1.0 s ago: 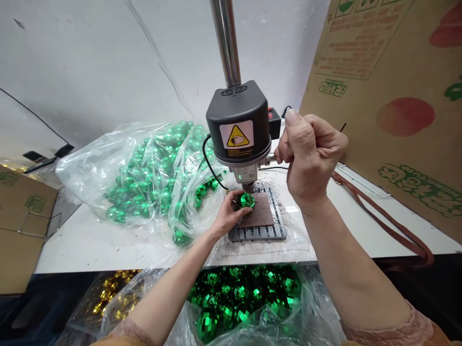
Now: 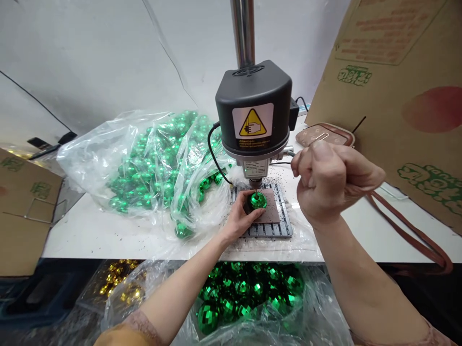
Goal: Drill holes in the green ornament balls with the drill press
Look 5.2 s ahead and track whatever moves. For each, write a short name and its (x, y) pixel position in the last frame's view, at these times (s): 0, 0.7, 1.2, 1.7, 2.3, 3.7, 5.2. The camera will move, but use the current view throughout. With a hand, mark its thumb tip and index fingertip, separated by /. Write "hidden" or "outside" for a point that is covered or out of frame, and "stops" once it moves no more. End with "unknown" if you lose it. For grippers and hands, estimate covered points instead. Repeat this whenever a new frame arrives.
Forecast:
drill press feed lever: (295, 157) (292, 164) (291, 154) (289, 155) (292, 153) (294, 147) (291, 158)
green faceted ornament ball: (258, 201) (258, 202) (249, 233) hidden hidden hidden hidden
green faceted ornament ball: hidden hidden hidden hidden (216, 184) (250, 197) (257, 201)
left hand: (264, 208)/(255, 193) (265, 209)/(255, 193) (257, 240)/(249, 225) (210, 226)/(224, 224) (223, 191)/(225, 178) (254, 201)/(249, 187) (264, 208)/(256, 191)
right hand: (314, 144)/(321, 186) (300, 182)/(321, 205) (316, 101)/(319, 149) (317, 107)/(320, 153) (319, 108)/(319, 159) (318, 70)/(317, 129) (306, 164)/(329, 194)

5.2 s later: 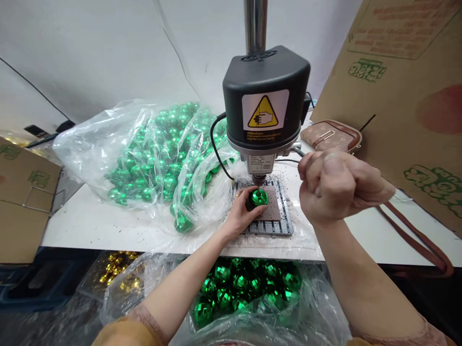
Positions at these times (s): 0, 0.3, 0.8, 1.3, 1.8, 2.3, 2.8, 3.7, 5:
drill press feed lever: (300, 154) (301, 155) (301, 157) (302, 149) (297, 150) (300, 146) (302, 147) (312, 146) (304, 152)
green faceted ornament ball: (258, 198) (259, 198) (258, 198) (239, 246) hidden hidden hidden hidden hidden
green faceted ornament ball: hidden hidden hidden hidden hidden hidden (218, 171) (251, 192) (259, 198)
left hand: (265, 205)/(258, 188) (265, 205)/(258, 188) (265, 205)/(258, 188) (246, 250)/(240, 234) (195, 306)/(192, 283) (213, 177)/(221, 172) (223, 170)/(223, 167) (255, 196)/(247, 186) (265, 207)/(256, 189)
right hand: (318, 160)/(339, 193) (316, 170)/(337, 199) (312, 178)/(328, 204) (341, 89)/(337, 145) (341, 94)/(334, 149) (337, 99)/(330, 153) (338, 102)/(332, 156) (344, 96)/(335, 152) (322, 154)/(335, 191)

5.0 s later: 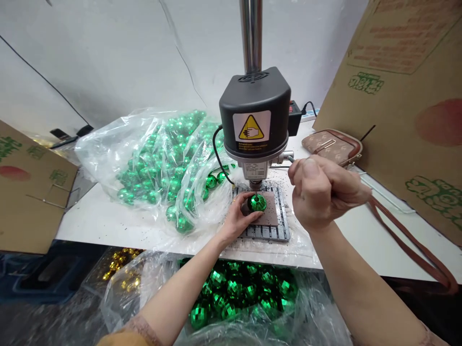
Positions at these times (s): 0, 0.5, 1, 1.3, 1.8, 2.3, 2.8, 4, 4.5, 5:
drill press feed lever: (291, 161) (288, 164) (287, 161) (286, 163) (286, 163) (286, 160) (287, 159) (295, 157) (296, 151) (293, 159)
green faceted ornament ball: (257, 203) (258, 203) (256, 204) (246, 280) hidden hidden hidden hidden hidden hidden
green faceted ornament ball: hidden hidden hidden hidden hidden (213, 179) (229, 200) (253, 201) (258, 202) (257, 203)
left hand: (262, 212)/(255, 195) (262, 212)/(256, 195) (260, 209)/(252, 195) (252, 297)/(254, 271) (242, 328)/(262, 305) (215, 185)/(217, 177) (227, 199)/(224, 191) (260, 207)/(252, 192) (264, 208)/(256, 192) (263, 209)/(254, 194)
right hand: (304, 164)/(319, 198) (296, 181)/(318, 207) (306, 115)/(308, 158) (316, 106)/(314, 156) (318, 109)/(315, 155) (314, 113)/(312, 157) (317, 110)/(315, 160) (317, 107)/(316, 159) (308, 81)/(312, 133) (312, 137)/(311, 182)

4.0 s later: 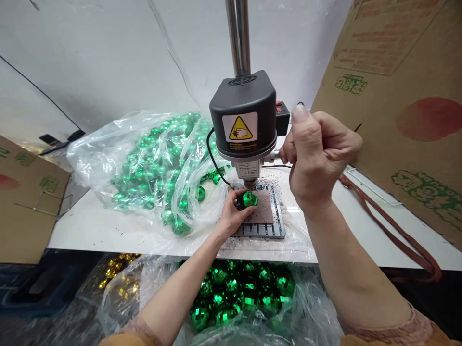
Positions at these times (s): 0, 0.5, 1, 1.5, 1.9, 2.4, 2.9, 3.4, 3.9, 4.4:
drill press feed lever: (282, 155) (283, 150) (281, 157) (281, 159) (281, 161) (280, 157) (277, 163) (274, 160) (277, 158) (280, 156)
green faceted ornament ball: (248, 200) (253, 201) (253, 202) (253, 201) (253, 201) (253, 201) (231, 278) hidden hidden hidden
green faceted ornament ball: hidden hidden hidden hidden hidden hidden hidden hidden (203, 185) (234, 198)
left hand: (255, 205)/(247, 192) (259, 207)/(251, 191) (258, 208)/(249, 193) (259, 208)/(249, 193) (259, 208)/(249, 194) (260, 207)/(250, 193) (235, 298)/(243, 280) (214, 237)/(226, 228) (212, 190)/(210, 189) (231, 191)/(232, 186)
right hand: (298, 108)/(301, 156) (290, 84)/(297, 132) (296, 136)/(299, 178) (291, 165)/(308, 195) (285, 176)/(306, 201) (289, 156)/(300, 189) (300, 115)/(310, 153) (299, 117)/(296, 157) (296, 120)/(300, 163) (297, 119)/(300, 163)

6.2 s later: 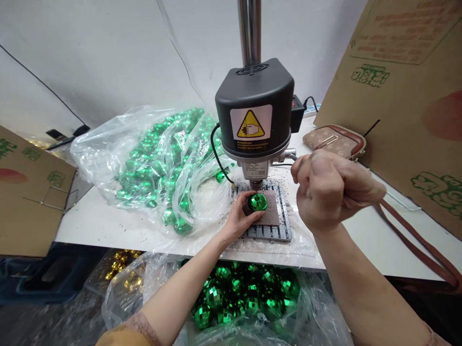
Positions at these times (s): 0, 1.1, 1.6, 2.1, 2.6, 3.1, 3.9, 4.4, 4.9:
green faceted ornament ball: hidden hidden (215, 179) (215, 179) (211, 179) (221, 191) (255, 201) (258, 202) (259, 202)
left hand: (264, 212)/(256, 193) (263, 209)/(253, 194) (202, 300)/(209, 276) (212, 193)/(221, 184) (215, 172)/(217, 173) (217, 184)/(218, 178) (258, 208)/(252, 192) (263, 211)/(255, 193) (263, 211)/(255, 193)
right hand: (312, 158)/(325, 196) (310, 107)/(316, 158) (319, 92)/(323, 147) (319, 96)/(315, 147) (320, 96)/(319, 149) (320, 95)/(320, 151) (324, 94)/(322, 147) (316, 122)/(320, 172) (311, 161)/(321, 197)

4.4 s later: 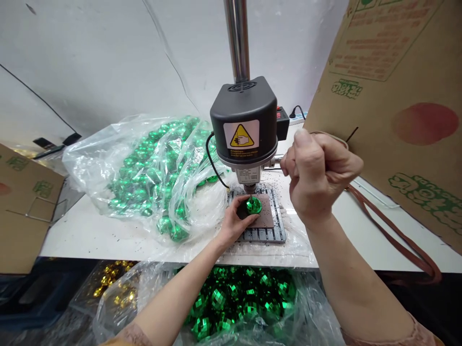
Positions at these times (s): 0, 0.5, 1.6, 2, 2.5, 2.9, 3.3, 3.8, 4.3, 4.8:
green faceted ornament ball: (253, 206) (254, 205) (245, 213) hidden hidden hidden hidden hidden hidden hidden
green faceted ornament ball: hidden hidden hidden hidden hidden (215, 178) (210, 192) (238, 202) (250, 204) (253, 205)
left hand: (259, 214)/(250, 197) (259, 214)/(250, 197) (253, 220)/(243, 206) (250, 309)/(257, 289) (208, 196)/(218, 191) (218, 178)/(219, 175) (214, 192)/(210, 185) (239, 203)/(235, 193) (254, 211)/(247, 196) (259, 212)/(250, 197)
right hand: (297, 133)/(304, 176) (295, 166)/(307, 198) (297, 108)/(303, 151) (301, 106)/(304, 153) (300, 114)/(302, 156) (298, 114)/(299, 159) (299, 115)/(300, 161) (300, 116)/(306, 161) (301, 116)/(303, 164) (298, 138)/(304, 180)

